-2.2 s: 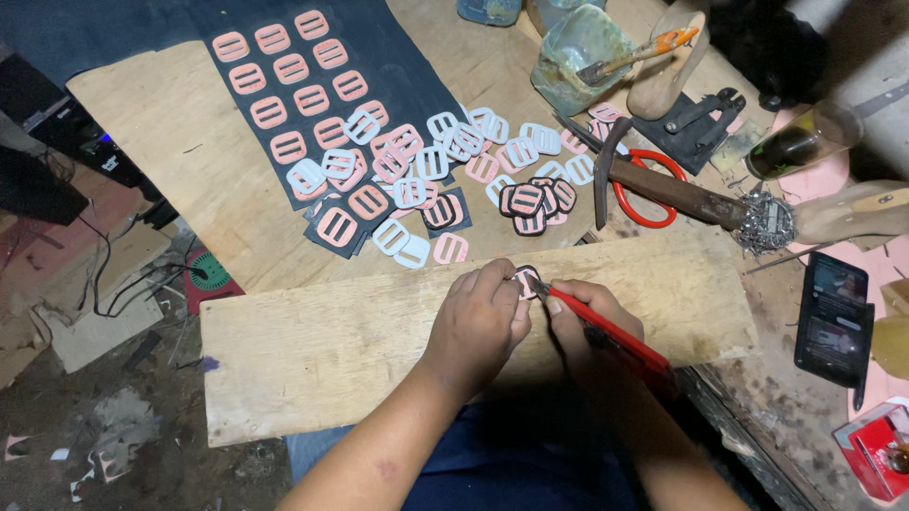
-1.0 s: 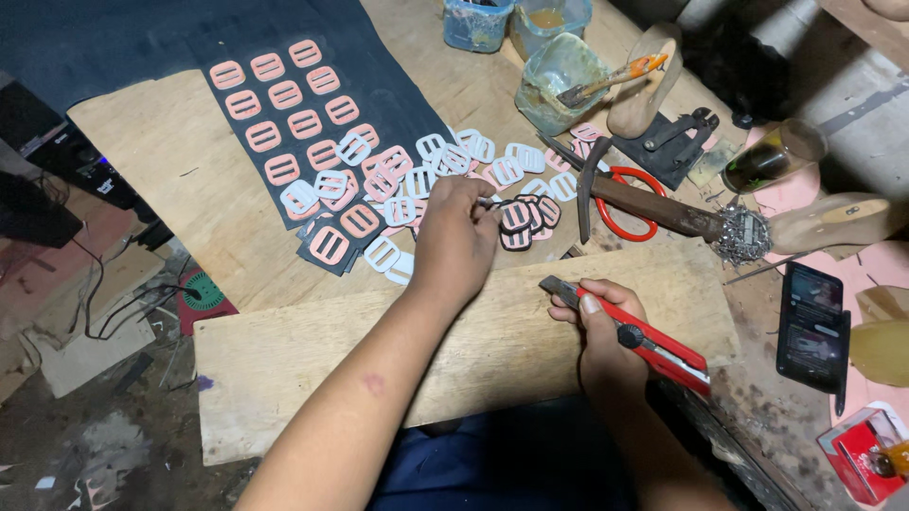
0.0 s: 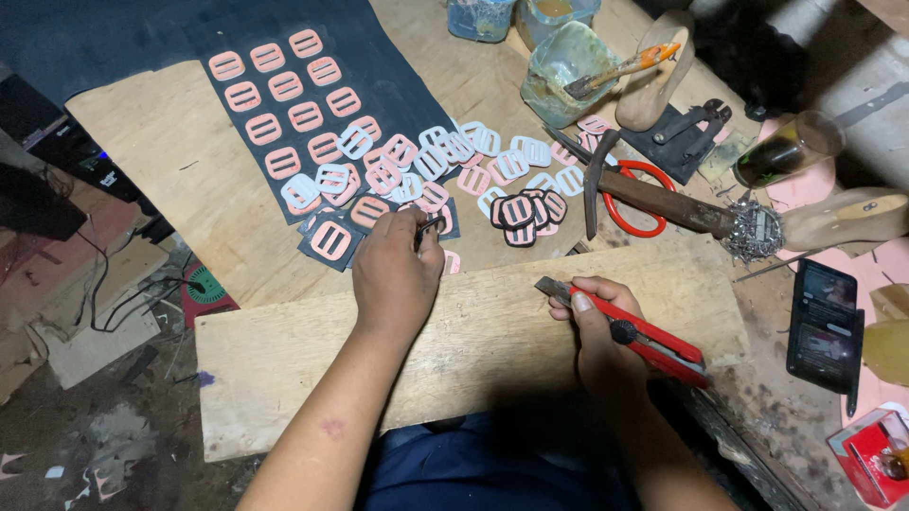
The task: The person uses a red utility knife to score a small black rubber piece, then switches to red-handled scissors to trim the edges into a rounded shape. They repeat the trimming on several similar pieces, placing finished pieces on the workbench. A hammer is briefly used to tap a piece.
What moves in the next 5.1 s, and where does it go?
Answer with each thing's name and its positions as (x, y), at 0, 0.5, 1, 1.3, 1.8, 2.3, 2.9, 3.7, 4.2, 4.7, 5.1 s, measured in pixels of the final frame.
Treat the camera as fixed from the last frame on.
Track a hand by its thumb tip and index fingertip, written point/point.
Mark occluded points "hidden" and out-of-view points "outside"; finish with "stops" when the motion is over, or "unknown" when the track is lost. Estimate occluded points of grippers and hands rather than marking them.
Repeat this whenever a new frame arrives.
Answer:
red utility knife: (628, 326) (628, 330) (607, 332) (602, 333) (594, 338) (598, 339) (622, 333) (625, 328) (610, 329) (601, 333) (598, 336)
black rubber piece with pink buckle: (430, 223) (510, 290) (518, 298) (518, 297) (518, 297) (518, 293) (510, 292) (513, 301) stops
left hand: (432, 234)/(421, 220) (518, 299)/(507, 279) (515, 322)/(509, 302) (514, 324)/(510, 300) (517, 319)/(512, 297) (517, 317)/(512, 293) (518, 318)/(511, 291) (524, 316)/(510, 307) stops
right hand: (581, 300)/(578, 285) (579, 299)/(577, 283) (552, 308)/(553, 289) (546, 310)/(548, 290) (545, 319)/(546, 303) (547, 319)/(550, 302) (575, 308)/(574, 290) (578, 300)/(578, 283) (560, 306)/(562, 289) (545, 309)/(548, 290) (546, 316)/(550, 300)

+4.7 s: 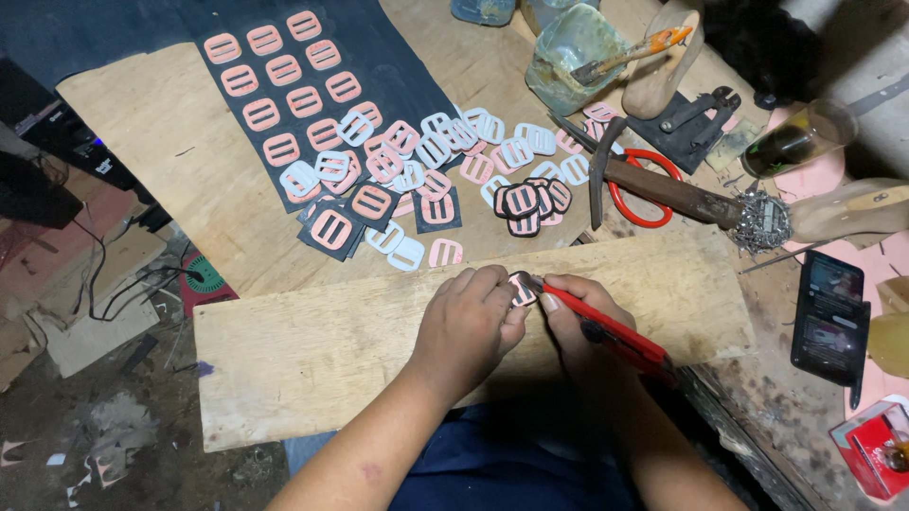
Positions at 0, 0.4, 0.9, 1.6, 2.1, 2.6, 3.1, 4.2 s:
red utility knife: (604, 324) (600, 328) (615, 324) (602, 328) (597, 337) (590, 340) (648, 317) (636, 308)
black rubber piece with pink buckle: (521, 290) (522, 288) (526, 289) (520, 286) (522, 288) (521, 283) (522, 255) (519, 207)
left hand: (521, 312)/(513, 291) (522, 310)/(515, 295) (520, 310)/(520, 282) (506, 285)/(508, 277) (510, 291)/(510, 283) (510, 289)/(508, 278) (508, 254)/(507, 232) (464, 275)/(459, 252)
right hand: (548, 300)/(551, 281) (549, 306)/(552, 291) (564, 299)/(564, 284) (549, 310)/(553, 292) (548, 324)/(546, 310) (545, 318)/(546, 301) (609, 290)/(604, 274) (590, 282)/(586, 271)

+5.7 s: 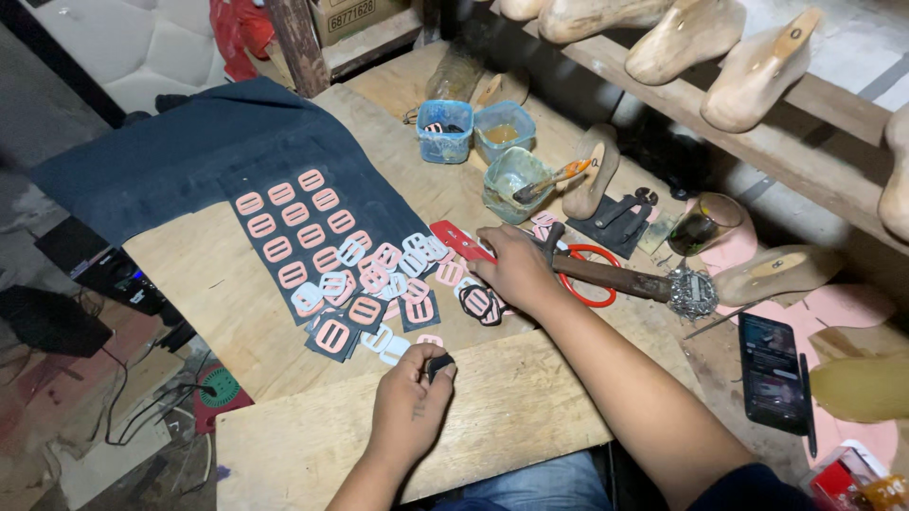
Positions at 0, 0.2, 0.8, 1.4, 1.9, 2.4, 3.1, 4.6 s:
red-handled scissors: (582, 270) (582, 270) (582, 270) (582, 270) (571, 269) (505, 399) (448, 381) (417, 382)
wooden-handled hammer: (604, 275) (598, 274) (598, 274) (620, 225) (613, 240) stops
black rubber piece with pink buckle: (440, 365) (441, 373) (437, 372) (442, 374) (427, 370) (471, 411) (426, 352) (400, 383)
left hand: (450, 373)/(444, 359) (449, 376)/(444, 363) (445, 378)/(445, 366) (441, 375)/(441, 357) (435, 372)/(427, 358) (467, 387)/(483, 372) (425, 328)/(430, 333) (400, 382)/(395, 372)
right hand: (472, 266)/(482, 235) (558, 273)/(561, 251) (572, 284)/(573, 260) (601, 225)/(610, 203) (595, 288)/(602, 266) (559, 406)/(521, 414) (506, 366)/(478, 392) (451, 381)/(451, 380)

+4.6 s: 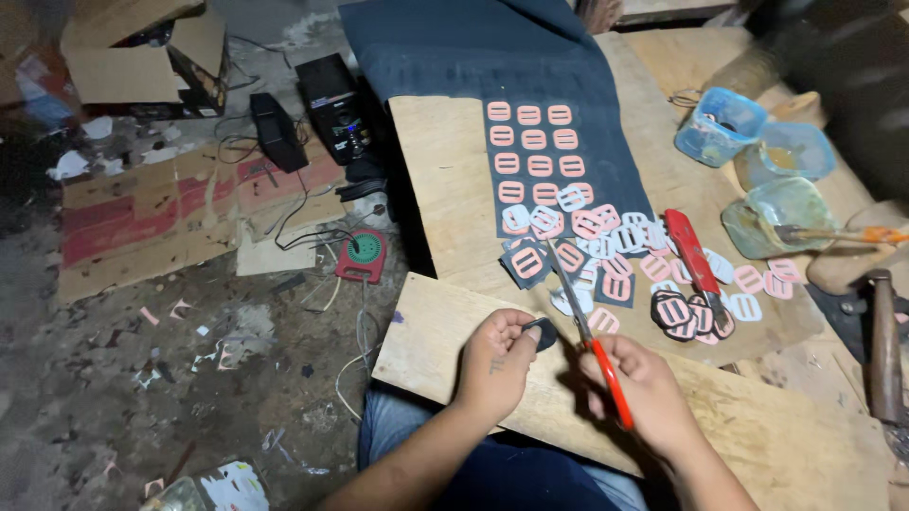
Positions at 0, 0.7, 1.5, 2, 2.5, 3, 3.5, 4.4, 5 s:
red-handled scissors: (591, 345) (665, 423) (627, 424) (624, 420) (628, 416) (617, 406) (610, 412) (618, 411) (598, 409)
black rubber piece with pink buckle: (540, 334) (531, 279) (578, 320) (575, 323) (572, 321) (570, 316) (558, 303) (558, 320) (552, 323)
left hand: (537, 333)/(536, 321) (534, 278)/(537, 273) (564, 314)/(574, 302) (564, 315)/(570, 304) (561, 312)/(574, 303) (557, 307)/(570, 298) (551, 313)/(555, 295) (541, 305)/(552, 319) (541, 305)/(549, 324)
right hand: (585, 361)/(580, 359) (699, 457)/(617, 436) (623, 448)/(590, 432) (622, 445)/(591, 434) (616, 437)/(601, 432) (610, 430)/(600, 429) (601, 443)/(588, 433) (637, 440)/(583, 448) (594, 441)/(587, 444)

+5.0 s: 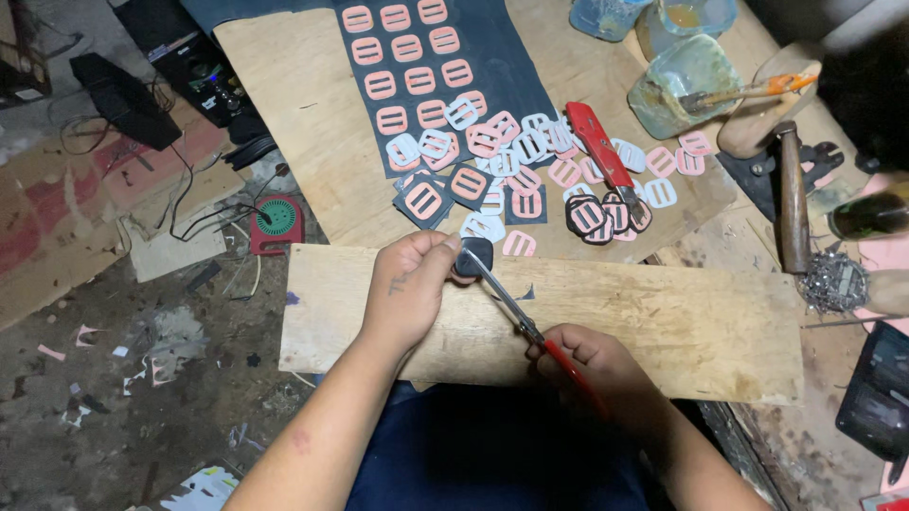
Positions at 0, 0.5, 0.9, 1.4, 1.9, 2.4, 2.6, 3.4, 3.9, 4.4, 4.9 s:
red-handled scissors: (534, 334) (537, 345) (547, 360) (546, 371) (538, 370) (545, 371) (538, 373) (542, 377) (539, 375) (595, 298) (647, 285)
black rubber piece with pink buckle: (473, 257) (469, 250) (475, 273) (479, 285) (476, 300) (466, 277) (486, 280) (491, 295) (486, 298) (477, 262) (534, 229)
left hand: (457, 241)/(471, 258) (453, 254)/(456, 257) (462, 273)/(466, 269) (459, 273)/(470, 280) (460, 283)/(471, 296) (458, 282)/(455, 256) (472, 282)/(472, 267) (471, 279)/(483, 287) (467, 282)/(481, 294) (468, 249)/(469, 239) (528, 212)/(531, 205)
right hand: (542, 360)/(537, 363) (544, 371)/(531, 368) (558, 375)/(530, 377) (558, 393)/(536, 393) (546, 404)/(538, 396) (551, 398)/(533, 389) (553, 397)/(524, 392) (562, 403)/(526, 398) (548, 406)/(538, 401) (588, 335)/(608, 315) (630, 316)/(632, 303)

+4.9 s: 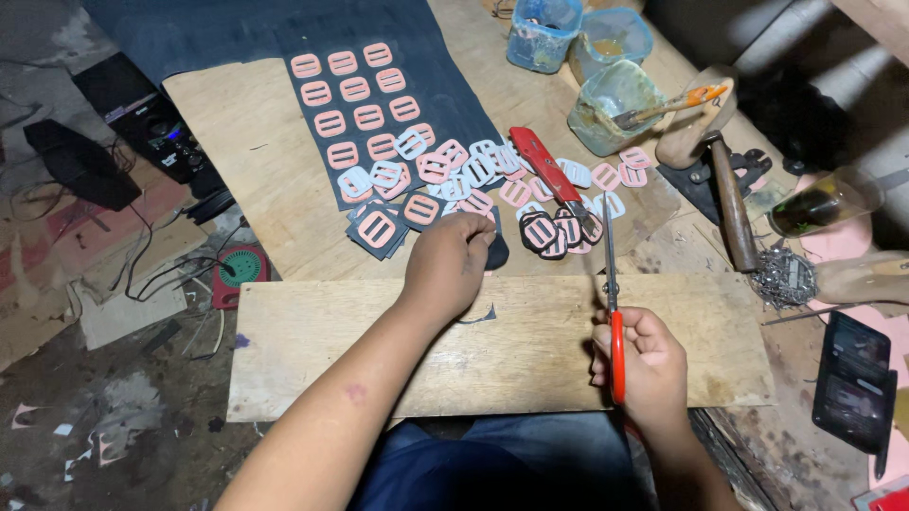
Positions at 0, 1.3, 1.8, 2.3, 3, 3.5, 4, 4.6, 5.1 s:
red-handled scissors: (614, 299) (611, 297) (522, 379) (523, 381) (527, 386) (525, 385) (531, 393) stops
black rubber piece with pink buckle: (494, 251) (502, 228) stops
black rubber piece with pink buckle: hidden (497, 288) (470, 288) (468, 291) (468, 297) (466, 302) (472, 291) (464, 303) (474, 294)
left hand: (488, 236)/(490, 230) (496, 288)/(489, 280) (459, 281)/(459, 269) (451, 283)/(458, 269) (450, 284)/(466, 278) (451, 289)/(468, 285) (462, 299)/(470, 285) (445, 283)/(464, 295) (451, 281)/(475, 290)
right hand: (601, 333)/(602, 320) (598, 326)/(597, 317) (548, 410)/(500, 399) (544, 405)/(510, 403) (535, 414)/(520, 410) (534, 421)/(524, 415) (548, 415)/(517, 422) (548, 412)/(523, 419) (556, 409)/(526, 421)

